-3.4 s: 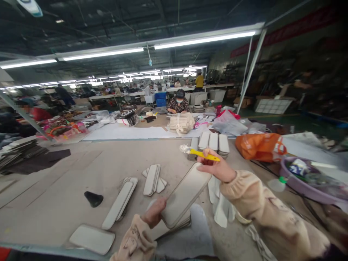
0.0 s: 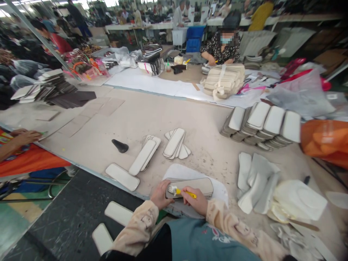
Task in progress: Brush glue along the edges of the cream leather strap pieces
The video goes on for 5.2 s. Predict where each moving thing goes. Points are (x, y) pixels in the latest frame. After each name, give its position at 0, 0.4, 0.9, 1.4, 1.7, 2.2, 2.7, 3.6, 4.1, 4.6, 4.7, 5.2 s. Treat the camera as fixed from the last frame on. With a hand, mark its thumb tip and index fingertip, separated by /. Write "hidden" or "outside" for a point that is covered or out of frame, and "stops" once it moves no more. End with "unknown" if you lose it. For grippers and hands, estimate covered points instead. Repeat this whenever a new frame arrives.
yellow-handled glue brush: (183, 192) (194, 189) (209, 190) (192, 194) (218, 193) (194, 195) (186, 195) (319, 250) outside outside outside outside
left hand: (172, 202)/(172, 182) (172, 200)/(172, 183) (172, 200)/(172, 182) (173, 200)/(171, 183) (173, 199)/(171, 183) (173, 199)/(172, 182) (174, 200)/(172, 183) (224, 210)/(229, 208) unknown
right hand: (183, 192)/(181, 197) (193, 188)/(191, 193) (207, 189)/(205, 193) (191, 192)/(190, 197) (217, 190)/(214, 195) (192, 203)/(192, 203) (187, 195)/(185, 199) (304, 255)/(298, 248) outside outside outside outside

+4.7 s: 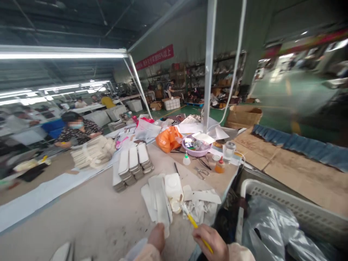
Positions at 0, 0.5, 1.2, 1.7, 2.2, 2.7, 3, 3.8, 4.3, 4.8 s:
yellow-handled glue brush: (197, 228) (198, 229) (203, 225) (164, 220) (128, 260) outside outside (118, 259) (120, 258) (121, 250)
thin off-white lining strip: (161, 204) (162, 205) (161, 212) outside outside outside outside outside outside outside
left hand: (162, 230)/(165, 232) (167, 238)/(168, 234) (162, 240)/(164, 240) outside outside outside outside outside outside outside
right hand: (198, 238)/(195, 240) (199, 241)/(195, 242) (206, 238)/(200, 238) (163, 241)/(166, 234) outside outside outside outside outside outside

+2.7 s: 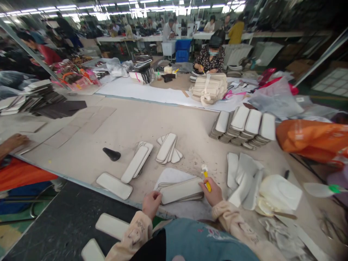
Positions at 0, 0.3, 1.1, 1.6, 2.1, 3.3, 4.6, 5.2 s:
yellow-handled glue brush: (207, 179) (205, 178) (205, 178) (205, 178) (208, 175) (205, 178) (345, 186) outside
cream leather strap piece: (181, 190) (181, 190) (181, 190) (181, 190) (181, 190) (181, 191) (255, 224) outside
thin off-white lining strip: (181, 191) (181, 190) (180, 191) (181, 190) (181, 191) (182, 191) (255, 224) outside
left hand: (160, 195)/(161, 197) (161, 193)/(162, 195) (162, 195)/(159, 192) (162, 197)/(160, 192) (163, 195)/(160, 192) (162, 196)/(161, 188) unknown
right hand: (202, 183)/(205, 184) (201, 182)/(203, 183) (200, 182)/(203, 184) (200, 182)/(202, 184) (201, 182)/(204, 181) (203, 183)/(203, 183) (320, 196)/(336, 191) outside

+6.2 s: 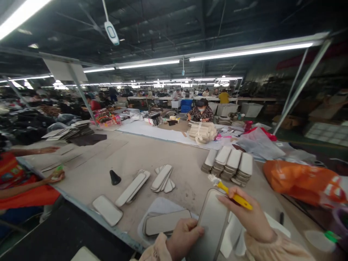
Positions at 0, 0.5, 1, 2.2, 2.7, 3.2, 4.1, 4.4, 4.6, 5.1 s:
yellow-handled glue brush: (231, 192) (221, 196) (211, 213) (174, 214) (176, 222) (159, 224) (158, 222) (170, 220) (162, 223) (179, 215)
cream leather strap piece: (210, 226) (165, 182) hidden (161, 177) stops
thin off-white lining strip: (210, 226) (165, 182) hidden (161, 177) stops
left hand: (205, 231)/(203, 239) (164, 175)/(164, 178) unknown
right hand: (221, 197)/(230, 199) (215, 200)/(221, 202) (206, 216)/(207, 219) (174, 212)/(173, 219) (175, 229)/(175, 230) (159, 223)/(157, 229) (159, 223)/(157, 228) (167, 221)/(165, 225) (163, 223)/(160, 227) (179, 216)/(176, 219)

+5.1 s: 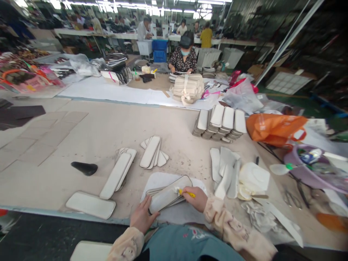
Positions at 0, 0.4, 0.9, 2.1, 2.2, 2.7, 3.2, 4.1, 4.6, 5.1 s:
yellow-handled glue brush: (185, 192) (176, 195) (203, 183) outside outside (315, 245) (238, 204) (192, 179) (192, 178) (193, 175)
thin off-white lining strip: hidden hidden hidden (229, 179) (230, 179) (240, 194) (209, 218) (171, 193) stops
left hand: (156, 212)/(151, 197) (155, 211)/(152, 197) (156, 211)/(152, 196) (222, 199)/(221, 201) (221, 197)/(220, 200) (232, 202)/(231, 203) (180, 229)/(178, 229) (150, 205)/(151, 207) (150, 205)/(150, 209) (151, 204)/(149, 200)
right hand: (185, 193)/(182, 196) (179, 196)/(176, 199) (204, 184)/(201, 185) outside outside (305, 253)/(304, 244) (231, 210)/(234, 205) (188, 185)/(190, 183) stops

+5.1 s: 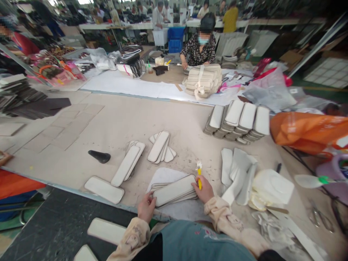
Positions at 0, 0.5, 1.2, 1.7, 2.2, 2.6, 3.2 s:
yellow-handled glue brush: (200, 175) (201, 174) (201, 175) (208, 175) (239, 189) (287, 223) (346, 255)
cream leather strap piece: (174, 190) (174, 190) (176, 190) (176, 188) (194, 179) (222, 198) (246, 209)
thin off-white lining strip: (174, 190) (175, 190) (176, 190) (177, 188) (196, 181) (227, 203) (256, 216)
left hand: (155, 197)/(154, 193) (158, 195)/(154, 193) (157, 197)/(154, 195) (156, 190)/(151, 186) (167, 165)/(167, 161) (193, 175)/(188, 166) (213, 181)/(214, 175)
right hand: (195, 183)/(196, 181) (195, 182)/(197, 178) (196, 181)/(197, 178) (198, 182)/(204, 178) (226, 196)/(234, 187) (270, 226)/(278, 220) (324, 259)/(327, 250)

